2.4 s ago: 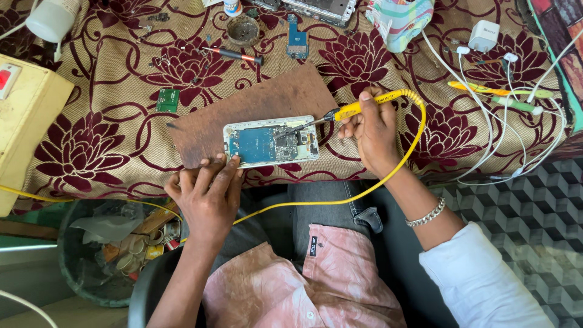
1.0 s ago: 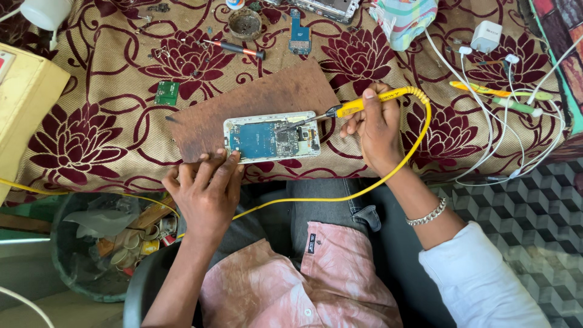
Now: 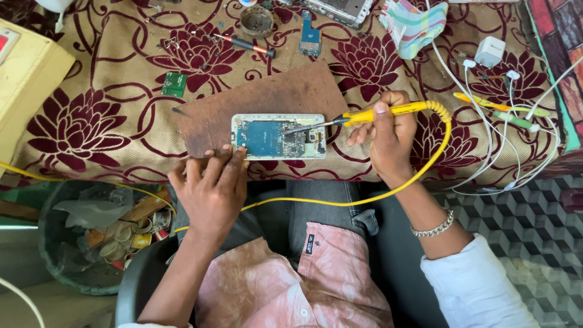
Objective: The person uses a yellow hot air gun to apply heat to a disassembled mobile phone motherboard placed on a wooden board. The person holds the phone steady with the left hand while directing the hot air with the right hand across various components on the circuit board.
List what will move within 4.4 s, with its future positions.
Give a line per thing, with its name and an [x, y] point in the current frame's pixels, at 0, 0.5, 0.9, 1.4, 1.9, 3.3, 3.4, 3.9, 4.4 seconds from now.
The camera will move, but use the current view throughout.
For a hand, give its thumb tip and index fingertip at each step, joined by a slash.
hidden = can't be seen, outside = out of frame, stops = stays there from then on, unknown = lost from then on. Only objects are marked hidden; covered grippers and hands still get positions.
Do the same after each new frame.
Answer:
yellow soldering iron: [364, 116] [367, 119] [360, 138] [348, 163] [355, 149] [360, 130] [364, 129] [362, 129] [356, 138]
right hand: [381, 103]/[377, 108] [384, 107]/[383, 110] [371, 132]/[378, 129] [347, 168]/[362, 165] [360, 153]/[372, 147] [374, 127]/[378, 120] [381, 126]/[383, 120] [376, 125]/[381, 119] [367, 138]/[375, 129]

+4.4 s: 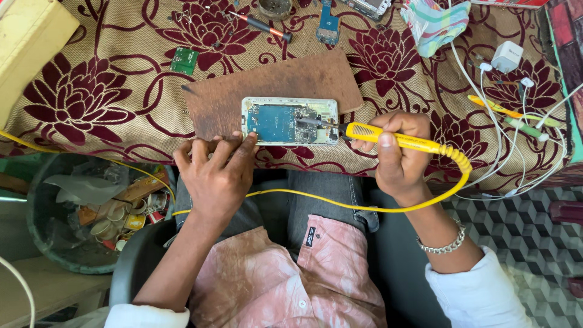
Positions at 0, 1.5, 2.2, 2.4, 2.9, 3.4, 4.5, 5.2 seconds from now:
yellow soldering iron: [372, 134] [360, 155] [366, 149] [368, 150] [376, 143] [378, 135] [369, 138] [363, 144]
left hand: [251, 146]/[252, 134] [240, 153]/[250, 133] [241, 154]/[250, 132] [241, 151]/[250, 130] stops
right hand: [384, 135]/[392, 127] [364, 157]/[377, 148] [375, 152]/[386, 142] [376, 154]/[389, 142] [388, 147]/[395, 139] [394, 136]/[401, 127] [379, 141]/[390, 131] [373, 148]/[385, 137]

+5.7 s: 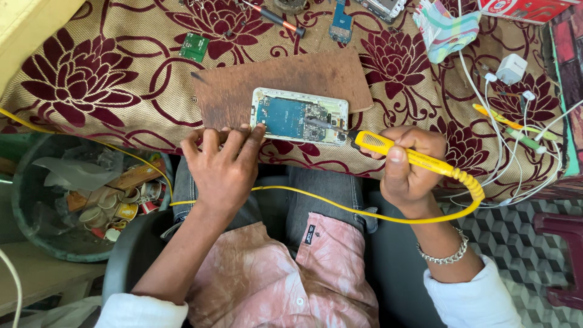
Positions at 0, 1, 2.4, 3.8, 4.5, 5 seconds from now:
yellow soldering iron: [380, 146] [372, 160] [372, 158] [357, 175] [354, 171] [345, 178]
right hand: [392, 152]/[399, 145] [377, 165]/[388, 161] [376, 168]/[391, 161] [356, 182]/[374, 176] [352, 174]/[370, 173] [341, 180]/[355, 182]

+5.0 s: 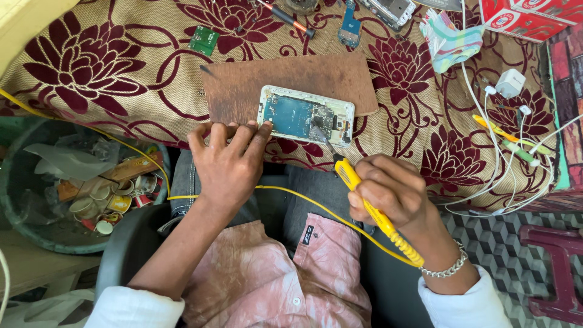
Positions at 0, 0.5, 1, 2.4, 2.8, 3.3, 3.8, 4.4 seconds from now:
yellow soldering iron: [353, 179] [357, 182] [369, 172] [379, 161] stops
right hand: [348, 181]/[364, 184] [352, 189]/[370, 186] [367, 181]/[387, 169] [388, 171]/[405, 160] [388, 169]/[403, 158] [388, 164]/[396, 160] [393, 165]/[401, 158] [392, 167]/[400, 161]

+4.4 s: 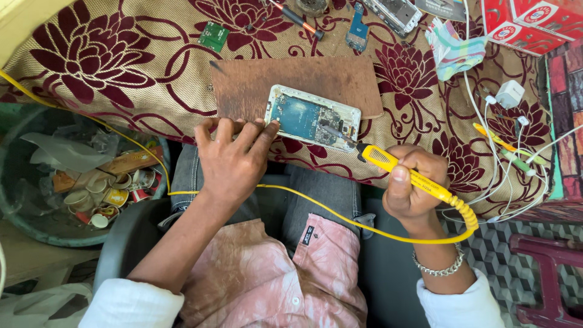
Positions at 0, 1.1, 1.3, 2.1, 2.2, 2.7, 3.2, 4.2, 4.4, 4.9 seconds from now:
yellow soldering iron: [385, 161] [392, 160] [392, 161] [380, 172] [378, 171] [388, 162] [383, 163] stops
right hand: [397, 168]/[404, 163] [407, 167]/[417, 157] [406, 169]/[413, 160] [382, 181]/[400, 170] [377, 184]/[396, 172] [393, 169]/[404, 161] [388, 170]/[399, 162] [386, 171]/[392, 173] [383, 170]/[390, 174] [388, 174]/[399, 165]

